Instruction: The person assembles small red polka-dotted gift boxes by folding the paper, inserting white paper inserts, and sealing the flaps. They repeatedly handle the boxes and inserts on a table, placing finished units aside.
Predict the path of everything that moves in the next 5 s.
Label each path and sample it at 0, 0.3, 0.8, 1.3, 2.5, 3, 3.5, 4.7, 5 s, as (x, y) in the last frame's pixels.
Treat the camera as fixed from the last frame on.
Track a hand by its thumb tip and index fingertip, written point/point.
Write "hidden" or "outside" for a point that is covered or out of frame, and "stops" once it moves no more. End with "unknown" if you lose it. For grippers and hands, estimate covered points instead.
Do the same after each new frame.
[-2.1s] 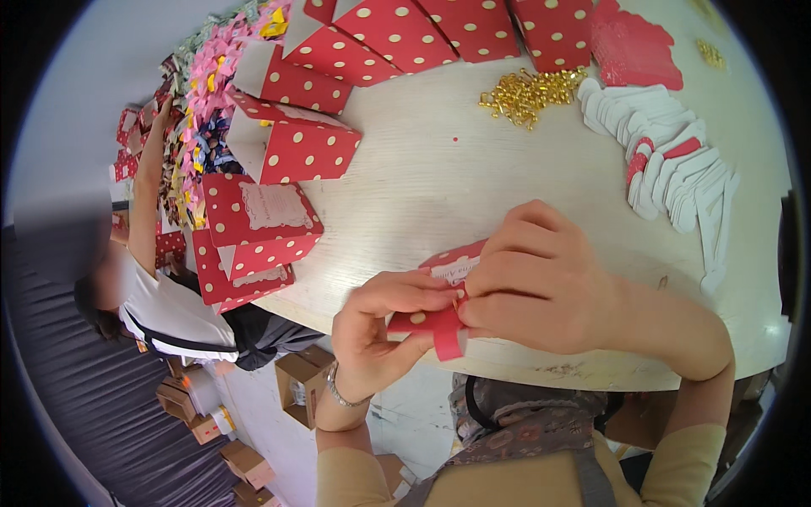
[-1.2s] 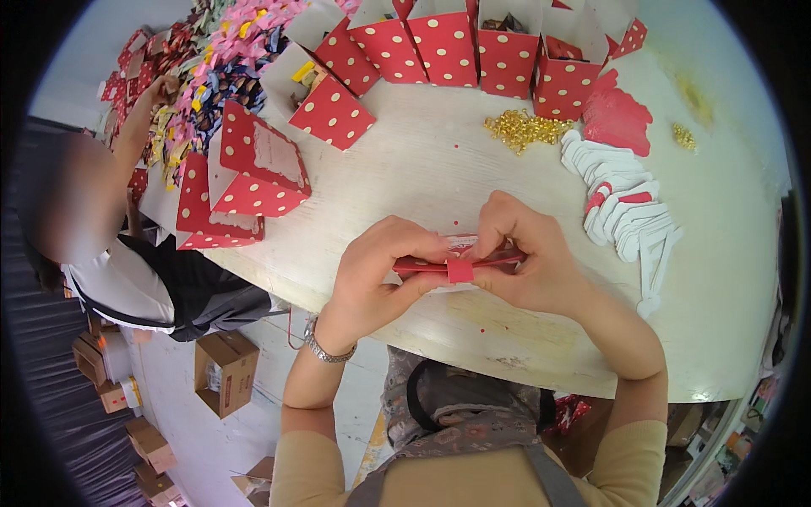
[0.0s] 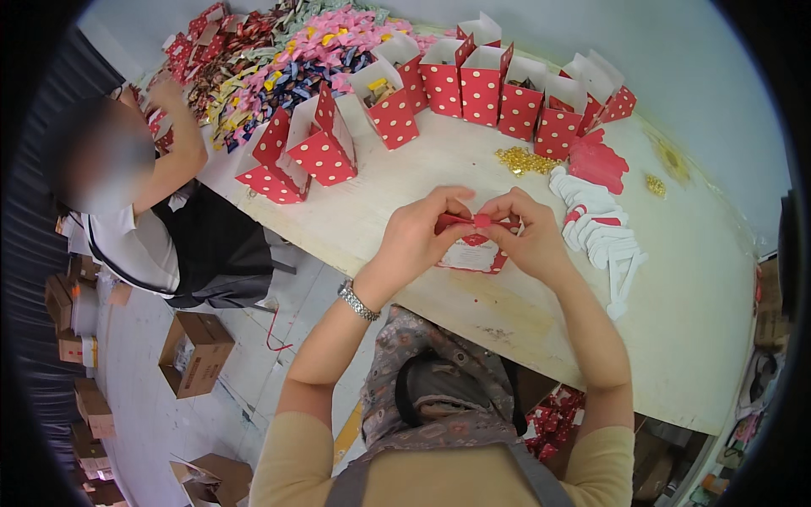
red polka-dot gift box: (471, 246) (579, 415) hidden hidden hidden hidden hidden hidden hidden
red polka-dot gift box: (322, 142) (323, 144) (448, 219) (468, 243) (469, 259) (469, 268) (474, 256) (481, 243) (477, 245)
red paper handle strip: hidden hidden hidden hidden hidden hidden hidden (527, 227) (484, 206)
left hand: (464, 232)/(457, 190) (326, 158)/(306, 148) (430, 217)/(407, 181) (449, 208)/(449, 222) (446, 211)/(445, 192) (449, 224)/(460, 220) (453, 214)/(446, 184) (471, 221)/(472, 214) (475, 232)/(475, 221)
right hand: (486, 234)/(486, 219) (584, 368)/(571, 334) (457, 275)/(485, 246) (499, 236)/(502, 222) (494, 227)/(494, 212) (499, 237)/(491, 232) (493, 236)/(488, 227) (531, 272)/(525, 267) (489, 246)/(487, 240)

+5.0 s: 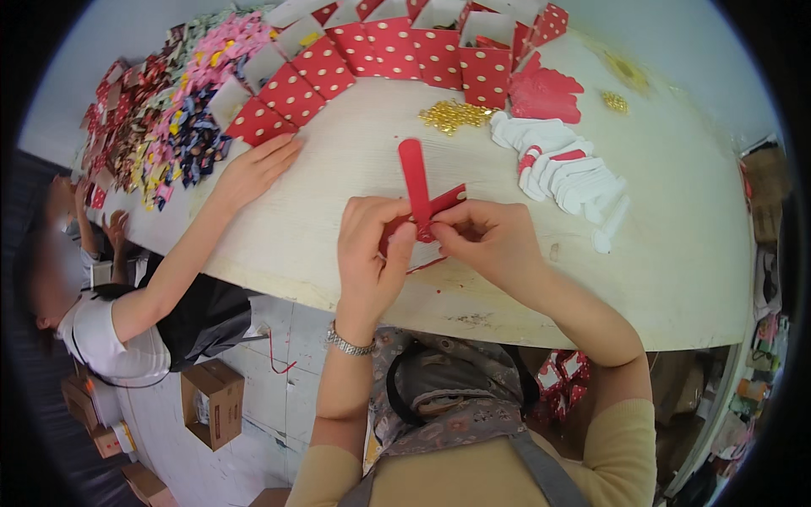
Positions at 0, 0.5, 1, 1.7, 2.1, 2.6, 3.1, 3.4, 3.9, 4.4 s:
red polka-dot gift box: (424, 231) (432, 225) (425, 214) (436, 205) (430, 206) (432, 205) (425, 215) (410, 211) (402, 215) (404, 205)
red paper handle strip: (416, 188) (413, 235) (411, 199) (442, 260) (441, 259) (437, 241) (458, 276) (410, 250) (392, 214) (379, 221)
small gold fastener pin: hidden hidden (430, 224) hidden hidden hidden (434, 232) (421, 219) (408, 216) (395, 213)
left hand: (414, 223)/(408, 210) (407, 227)/(409, 215) (412, 214)/(404, 205) (415, 229)/(416, 226) (426, 238)/(421, 230) (430, 240)/(418, 222) (436, 248)/(425, 233) (413, 234)/(397, 216) (368, 213)/(384, 186) (383, 213)/(373, 210)
right hand: (435, 232)/(433, 224) (453, 143)/(455, 140) (457, 220)/(450, 211) (437, 234)/(435, 220) (444, 242)/(437, 222) (464, 243)/(448, 215) (459, 245)/(453, 217) (434, 240)/(436, 210) (418, 234)/(431, 218) (416, 237)/(433, 216)

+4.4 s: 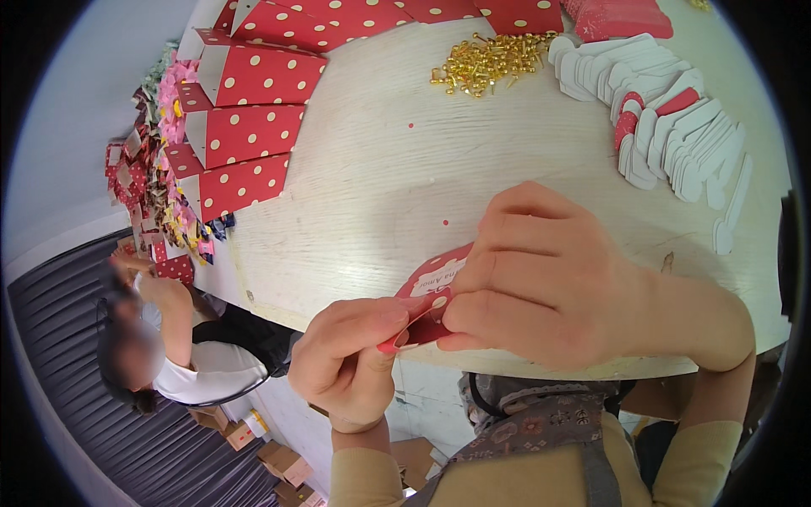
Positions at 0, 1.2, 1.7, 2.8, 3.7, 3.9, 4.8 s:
red polka-dot gift box: (433, 294) (441, 292) (459, 301) (493, 324) hidden hidden hidden
red polka-dot gift box: (234, 184) (234, 184) (234, 184) (234, 184) (450, 214) (465, 222) (490, 232)
red paper handle strip: (398, 341) (432, 346) (431, 335) (490, 304) hidden hidden hidden
small gold fastener pin: (421, 316) (446, 314) hidden (506, 303) hidden hidden hidden
left hand: (399, 333)/(390, 313) (440, 321)/(430, 317) (440, 317)/(428, 313) (435, 268)/(382, 237) (423, 325)/(356, 272) (414, 335)/(373, 275) (410, 251)/(404, 229)
right hand: (461, 334)/(480, 306) (458, 338)/(463, 318) (462, 331)/(473, 319) (522, 320)/(514, 303) (491, 307)/(518, 268) (493, 302)/(516, 263) (491, 233)/(484, 188)

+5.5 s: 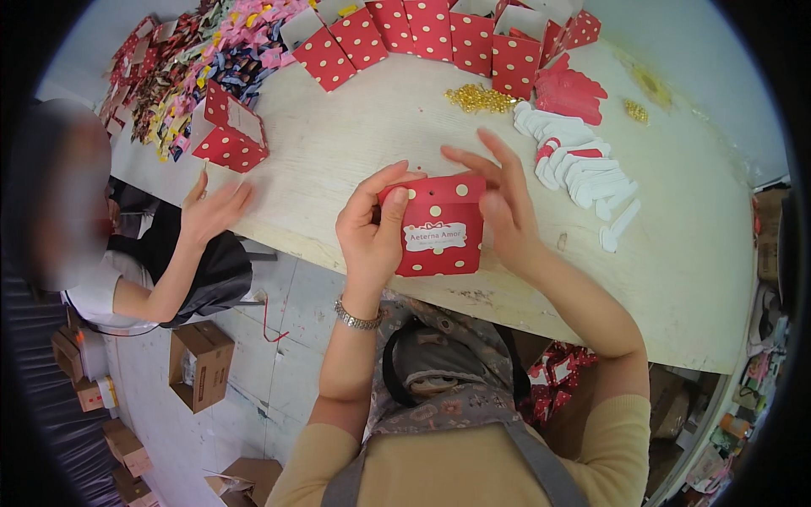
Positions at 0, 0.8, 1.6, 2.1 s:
red polka-dot gift box: (433, 226) (385, 189) (418, 185) (407, 203)
red paper handle strip: hidden (622, 221) (396, 150) (372, 179)
left hand: (398, 184)/(398, 163) (381, 171)/(378, 161) (391, 167)/(391, 160) (391, 186)/(385, 178)
right hand: (467, 187)/(450, 176) (601, 219)/(613, 211) (450, 198)/(444, 199) (443, 188)/(441, 195)

